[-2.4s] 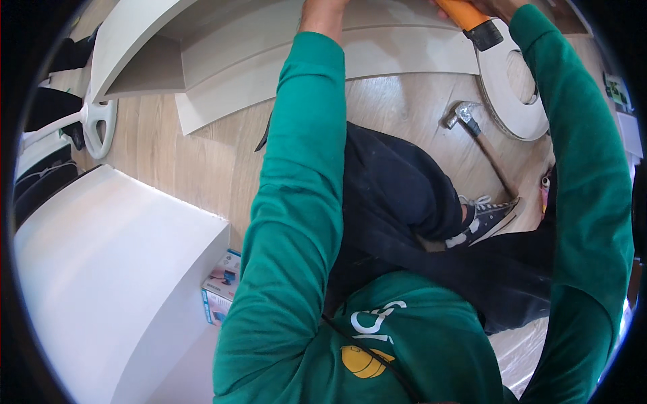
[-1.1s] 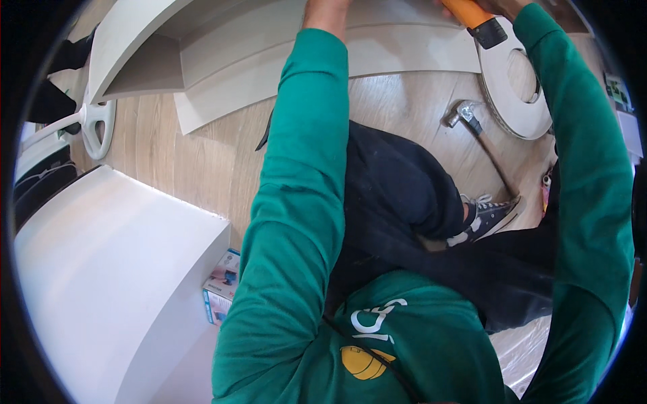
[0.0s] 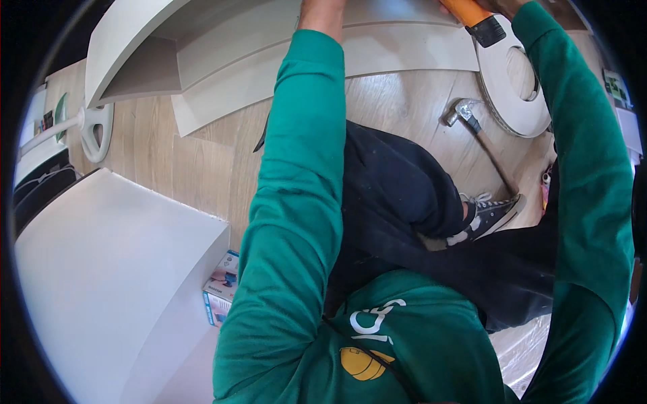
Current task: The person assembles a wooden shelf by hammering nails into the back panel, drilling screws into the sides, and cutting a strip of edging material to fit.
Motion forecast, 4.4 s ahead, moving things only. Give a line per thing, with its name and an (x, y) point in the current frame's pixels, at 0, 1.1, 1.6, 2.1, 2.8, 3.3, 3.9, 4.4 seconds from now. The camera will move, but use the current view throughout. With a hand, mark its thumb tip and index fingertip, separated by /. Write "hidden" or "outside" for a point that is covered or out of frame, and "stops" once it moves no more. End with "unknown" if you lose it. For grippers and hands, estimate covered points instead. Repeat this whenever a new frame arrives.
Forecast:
orange cordless drill: (465, 9) (457, 10) (436, 23) (452, 38) (460, 40) stops
right hand: outside outside (410, 11)/(413, 11) (409, 16)/(415, 12) (408, 8)/(412, 3) (404, 6)/outside (406, 10)/outside (410, 13)/(417, 5)

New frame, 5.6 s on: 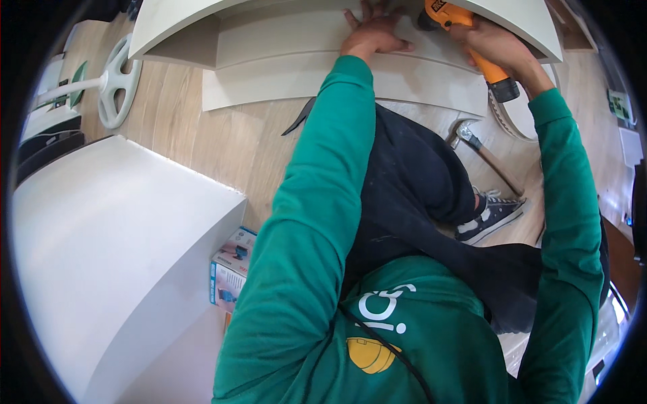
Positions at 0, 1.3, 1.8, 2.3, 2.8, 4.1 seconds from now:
orange cordless drill: (470, 40) (465, 40) (526, 122) (530, 150) (516, 151) (531, 163)
left hand: (413, 48)/(405, 4) (413, 47)/(405, 3) (415, 42)/(405, 15) (410, 51)/(408, 43) (396, 28)/(380, 18) (451, 119)/(441, 94)
right hand: (451, 31)/(458, 37) (461, 54)/(471, 61) (518, 138)/(520, 113) (533, 162)/(537, 144) (516, 165)/(521, 145) (526, 171)/(533, 163)

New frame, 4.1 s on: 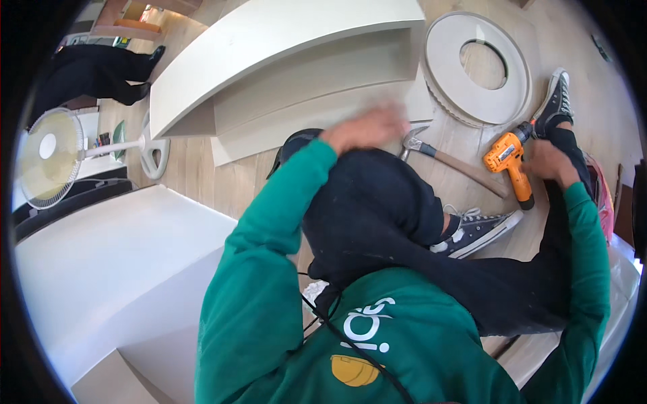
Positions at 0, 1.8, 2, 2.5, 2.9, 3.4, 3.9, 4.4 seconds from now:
black and metal hole punch pliers: (275, 165) (274, 172) (274, 176) (426, 137) (475, 147) (488, 173) (471, 179) (477, 186)
beige edging strip with punched holes: (460, 120) (466, 131) (465, 116) (487, 102) (520, 118) (465, 154) (508, 125) (517, 134)
left hand: (406, 135)/(402, 112) (281, 175)/(273, 173) (256, 149)/(283, 145) (432, 98)/(436, 108) (465, 119)/(468, 123) (449, 153)/(449, 146) (464, 138)/(468, 138) (474, 148)/(476, 147)
right hand: (525, 170)/(534, 158) (485, 134)/(479, 129) (493, 119)/(487, 116) (515, 85)/(516, 79) (454, 151)/(453, 140) (479, 181)/(462, 174) (460, 189)/(480, 179) (460, 191)/(462, 192)

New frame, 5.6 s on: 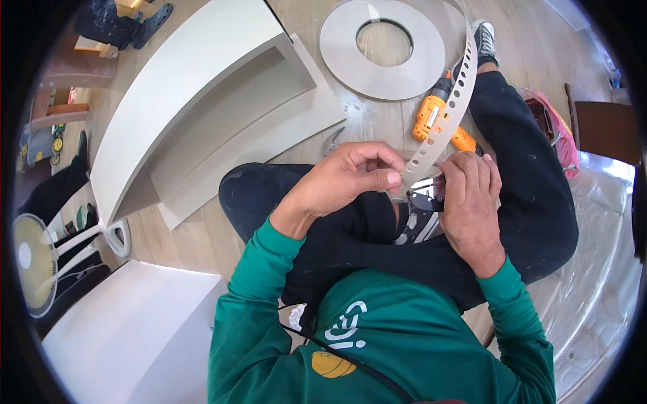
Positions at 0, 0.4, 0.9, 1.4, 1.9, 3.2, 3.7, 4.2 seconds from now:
black and metal hole punch pliers: (427, 194) (435, 210) (429, 210) (445, 214) (476, 219) (456, 221) (454, 216) (451, 216)
beige edging strip with punched holes: (447, 116) (456, 130) (454, 125) (465, 133) (479, 169) (439, 133) (447, 131) (448, 123)
left hand: (398, 175)/(404, 174) (398, 198)/(401, 197) (396, 195)/(400, 191) (421, 195)/(437, 174) (436, 230)/(473, 151) (448, 172)/(456, 157) (456, 176)/(458, 162) (453, 179)/(457, 164)
right hand: (448, 187)/(445, 164) (452, 197)/(452, 184) (450, 200)/(446, 186) (456, 211)/(461, 188) (460, 234)/(471, 199) (455, 236)/(446, 225) stops

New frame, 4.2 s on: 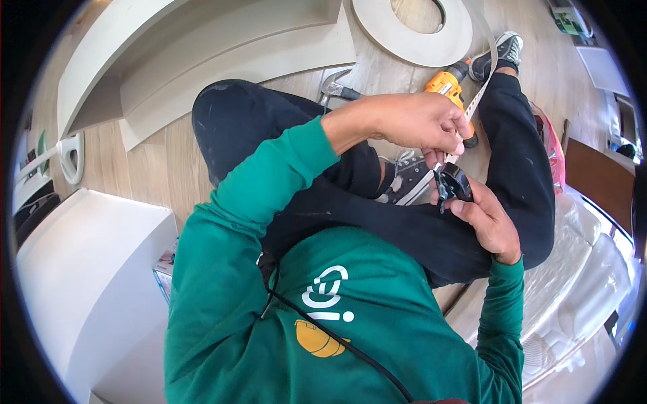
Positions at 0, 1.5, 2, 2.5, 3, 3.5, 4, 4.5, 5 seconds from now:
black and metal hole punch pliers: (452, 185) (430, 172) (428, 158) (423, 157) (421, 137) (395, 90) (386, 71) (392, 74) (393, 69)
beige edging strip with punched holes: (479, 95) (473, 91) (465, 85) (460, 85) (467, 74) (436, 68) stops
left hand: (464, 149)/(464, 139) (446, 148)/(452, 137) (442, 138)/(450, 128) (439, 136)/(450, 127) (433, 112)/(448, 95) (352, 99)/(350, 95) (335, 119)/(341, 118) (334, 114)/(336, 110) (327, 67)/(334, 74)
right hand: (455, 205)/(441, 196) (421, 187)/(430, 185) (416, 179)/(429, 175) (414, 177)/(430, 176) (412, 159)/(409, 143) (401, 106)/(409, 87) (389, 84)/(402, 65) (405, 73)/(416, 54) (352, 70)/(343, 60)

